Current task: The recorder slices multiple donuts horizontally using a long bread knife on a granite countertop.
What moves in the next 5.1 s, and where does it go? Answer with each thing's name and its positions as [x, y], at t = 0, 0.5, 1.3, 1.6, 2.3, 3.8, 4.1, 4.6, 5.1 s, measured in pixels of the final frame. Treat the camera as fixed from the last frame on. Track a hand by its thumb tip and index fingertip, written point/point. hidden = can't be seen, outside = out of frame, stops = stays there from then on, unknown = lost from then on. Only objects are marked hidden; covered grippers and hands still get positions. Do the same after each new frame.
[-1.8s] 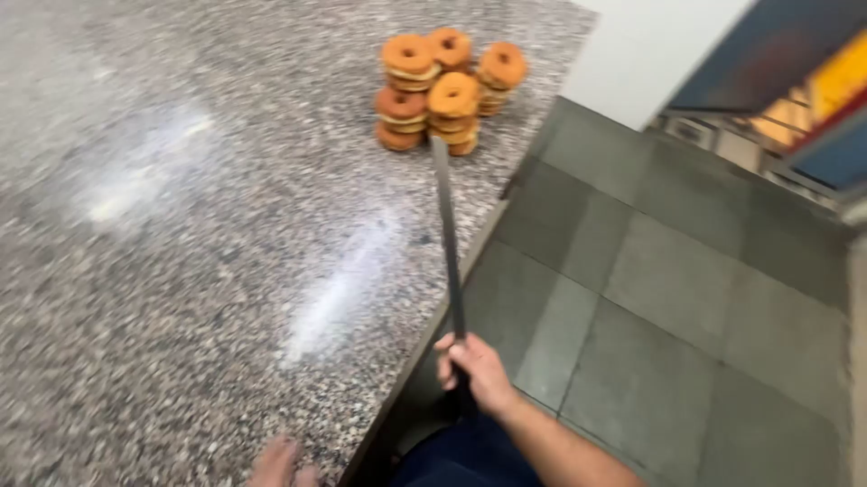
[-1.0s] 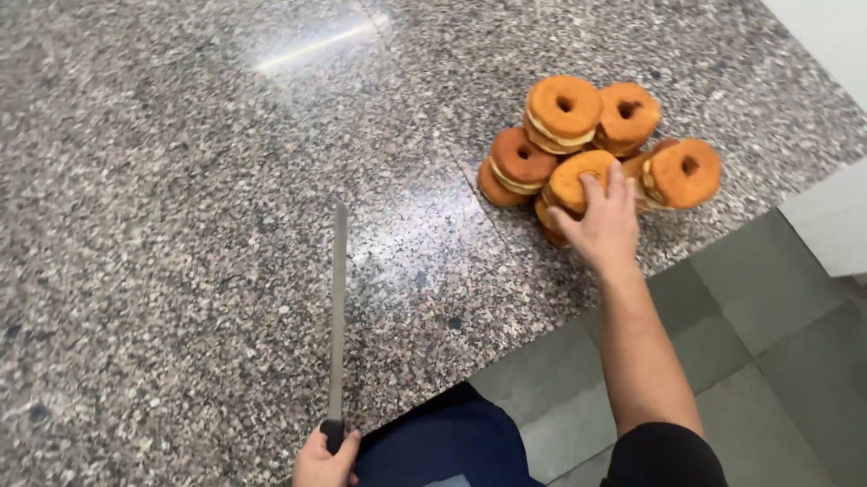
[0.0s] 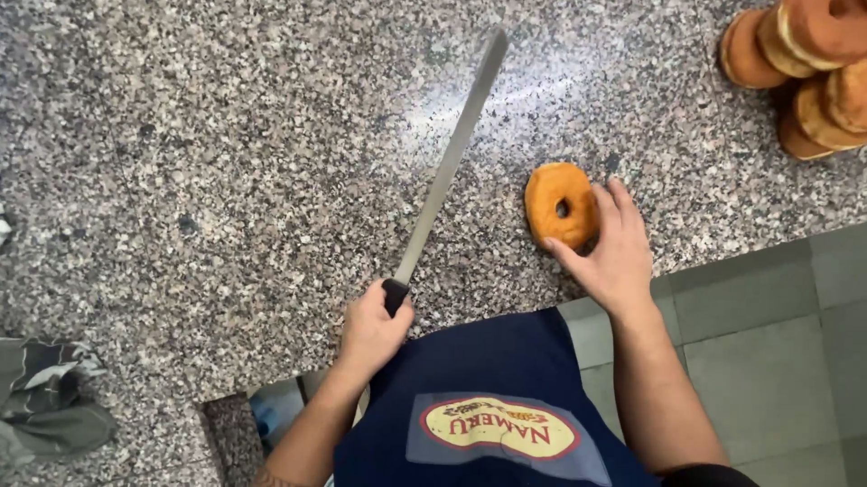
long bread knife with black handle: [444, 176] [302, 194] [444, 186] [509, 182] [578, 182] [570, 190] [631, 129] [543, 223] [674, 124]
golden ring donut: [561, 208] [686, 205] [713, 253] [600, 211] [578, 154] [617, 124] [601, 133] [617, 152] [612, 160]
left hand: [409, 300]/[400, 300] [319, 274]/[302, 239] [417, 303]/[415, 279] [438, 304]/[433, 266] [468, 322]/[475, 278] [454, 317]/[464, 280] [493, 267]/[505, 225] [441, 328]/[450, 293] [524, 251]/[538, 209]
right hand: [551, 241]/[595, 186] [697, 204]/[688, 154] [754, 265]/[707, 196] [627, 223]/[591, 159] [592, 161]/[596, 106] [620, 148]/[645, 71] [605, 154]/[624, 86] [625, 165]/[629, 101] [644, 163]/[610, 117]

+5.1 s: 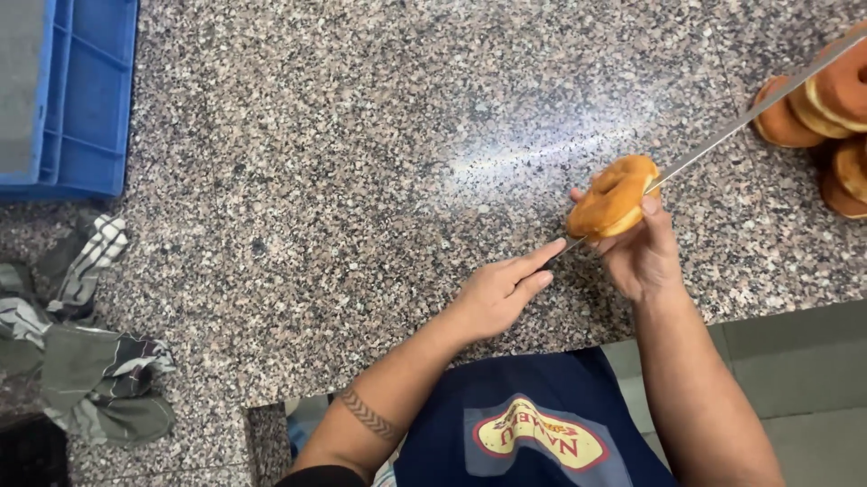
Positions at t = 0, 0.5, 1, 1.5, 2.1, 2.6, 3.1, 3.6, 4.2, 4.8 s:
long bread knife with black handle: [677, 168] [574, 253] [670, 178] [580, 266] [559, 284] [630, 219] [573, 277] [587, 261] [578, 253] [580, 251]
golden ring donut: [614, 198] [604, 212] [625, 212] [619, 218] [613, 226] [611, 231] [634, 227] [616, 241] [619, 232] [606, 245]
left hand: [546, 280]/[559, 244] [482, 346]/[490, 313] [567, 288]/[577, 251] [499, 358]/[505, 322] [484, 372]/[491, 336] [545, 305]/[555, 268] [490, 358]/[501, 320] [505, 332]/[514, 297] [486, 333]/[497, 298] [501, 328]/[510, 293]
right hand: [651, 201]/[623, 163] [635, 211]/[626, 171] [616, 240]/[672, 174] [632, 237]/[614, 192] [647, 233]/[604, 203] [650, 235]/[609, 205] [650, 245]/[640, 197] [640, 250]/[613, 210] [667, 238]/[623, 200] [645, 252]/[609, 213]

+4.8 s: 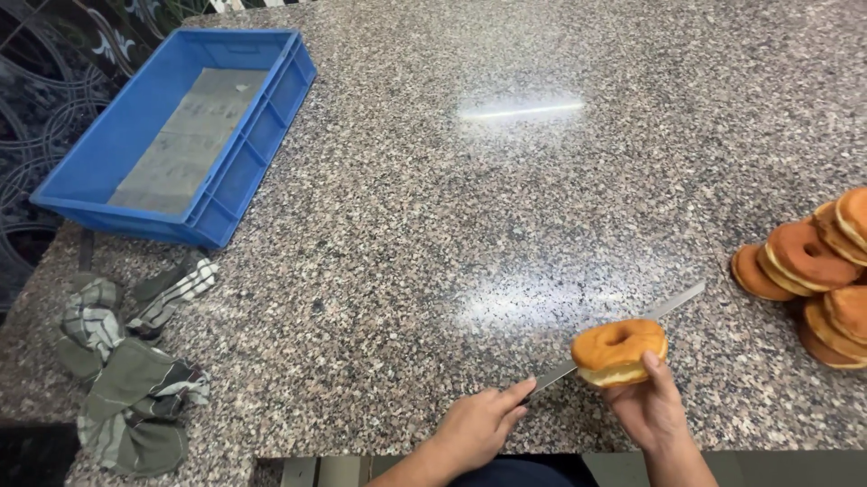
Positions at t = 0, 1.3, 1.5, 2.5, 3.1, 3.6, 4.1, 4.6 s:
long bread knife with black handle: [596, 349] [493, 437] [516, 444] [520, 322] [524, 321] [510, 381] [579, 338] [626, 348]
golden ring donut: [619, 350] [647, 214] stops
golden ring donut: [849, 313] [849, 313] [837, 313] [605, 359] [607, 368] [602, 353] [615, 349] [628, 322]
left hand: [523, 413]/[533, 381] [502, 457]/[490, 425] [527, 460]/[513, 424] [484, 412]/[479, 384] [485, 407]/[483, 379] [504, 417]/[501, 383] [535, 440]/[533, 405] [550, 451]/[553, 415]
right hand: [651, 354]/[621, 327] [726, 299]/[766, 261] [802, 321]/[860, 297] [597, 381]/[620, 339] [584, 364]/[624, 329] [587, 375]/[597, 316] [629, 346]/[626, 303] [658, 325]/[658, 280]

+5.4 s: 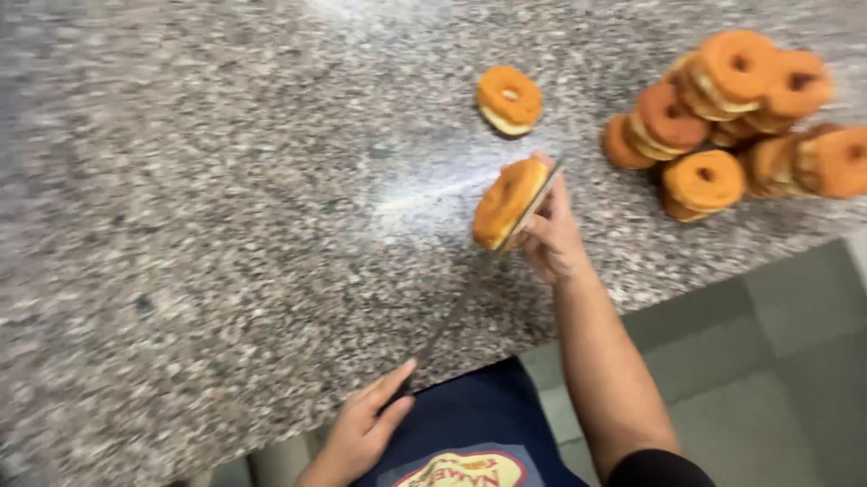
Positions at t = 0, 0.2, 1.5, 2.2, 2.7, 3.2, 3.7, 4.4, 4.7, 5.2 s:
long bread knife with black handle: [470, 291] [465, 304] [471, 297] [476, 286] [527, 215] [492, 261] [538, 199] [495, 260] [520, 212] [496, 256]
golden ring donut: [511, 203] [518, 204] [505, 225] [508, 225] [501, 229] [501, 226] [520, 210] [528, 206] [515, 207] [515, 224]
left hand: [405, 405]/[409, 368] [399, 412]/[403, 376] [406, 405]/[410, 367] [402, 396]/[408, 360] [446, 341]/[451, 301] [427, 366]/[430, 327] [465, 313]/[468, 275] [428, 370]/[431, 332] [450, 320]/[452, 283] [431, 357]/[434, 320]
right hand: [524, 220]/[537, 154] [532, 220]/[542, 152] [526, 228]/[516, 182] [530, 224]/[518, 184] [548, 233]/[501, 205] [498, 245]/[529, 185] [521, 222]/[516, 186] [530, 218]/[530, 168] [520, 218]/[504, 186] [522, 232]/[500, 206]

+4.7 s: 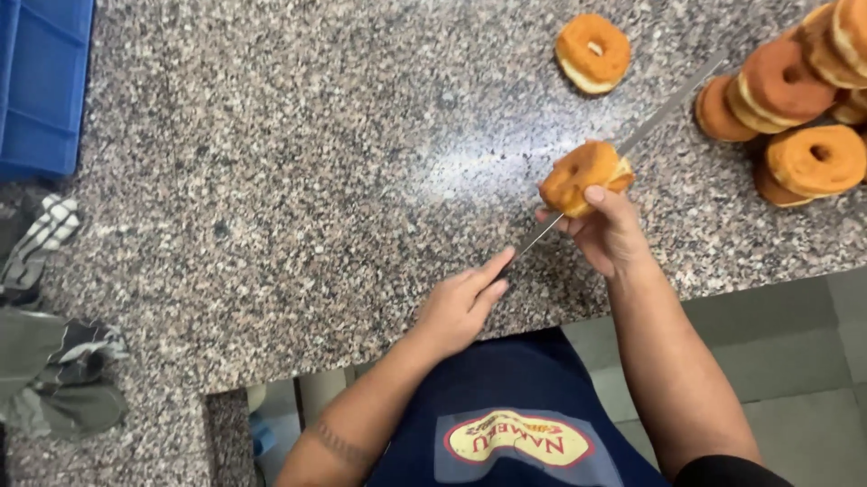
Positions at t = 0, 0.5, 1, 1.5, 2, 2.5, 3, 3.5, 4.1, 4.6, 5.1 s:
long bread knife with black handle: [591, 184] [556, 228] [544, 254] [552, 245] [550, 238] [582, 207] [562, 251] [561, 243] [509, 273] [417, 259] [355, 332]
golden ring donut: [585, 179] [582, 197] [601, 206] [618, 204] [616, 204] [593, 221] [623, 230] [621, 222] [633, 195] [630, 83] [589, 64]
left hand: [499, 287]/[506, 251] [475, 321]/[482, 285] [463, 339]/[472, 304] [468, 329]/[478, 295] [471, 322]/[480, 284] [503, 294]/[512, 257] [484, 328]/[494, 293] [487, 316]/[495, 282] [436, 360]/[442, 324] [394, 361]/[387, 336] [369, 353]/[342, 328]
right hand: [590, 190]/[575, 156] [590, 205]/[568, 177] [620, 210]/[588, 183] [646, 200]/[604, 174] [648, 204]/[603, 171] [613, 227]/[577, 188] [641, 242]/[612, 198] [643, 232]/[620, 189] [656, 216]/[650, 149] [638, 80]/[638, 48] [569, 97]/[611, 20]

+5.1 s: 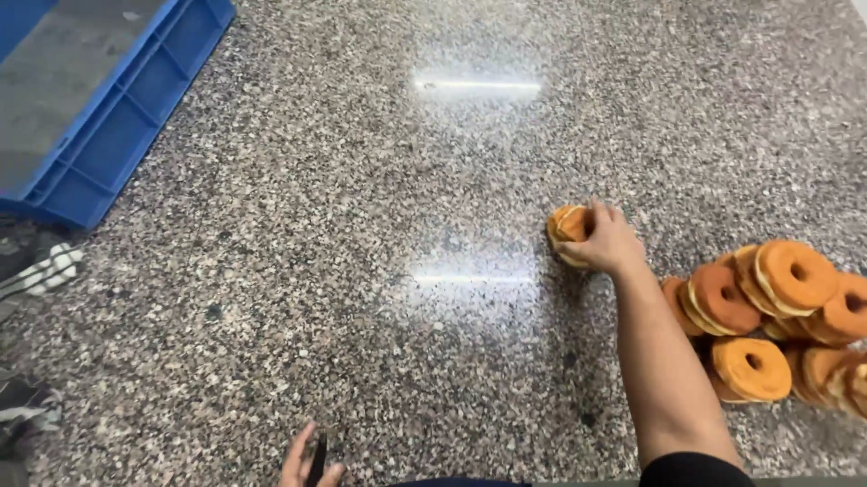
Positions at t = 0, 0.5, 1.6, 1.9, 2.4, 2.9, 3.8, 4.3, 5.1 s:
long bread knife with black handle: [324, 433] [341, 280] [329, 447] [393, 438] [504, 421] [503, 373] [505, 344] [455, 324] [446, 324]
golden ring donut: [577, 227] [600, 224] stops
orange-brown ring donut: outside outside outside outside outside outside outside [520, 354] [509, 350]
left hand: [333, 460]/[312, 426] [308, 343]/[311, 321] outside/[335, 478] outside [431, 459]/[451, 435] [422, 425]/[423, 406] [448, 422]/[443, 403] [406, 413]/[404, 399] [403, 418]/[403, 399]
right hand: [559, 249]/[597, 197] [690, 434]/[734, 419] outside outside outside [607, 458]/[612, 438] outside [500, 394]/[516, 329] [490, 374]/[521, 314]

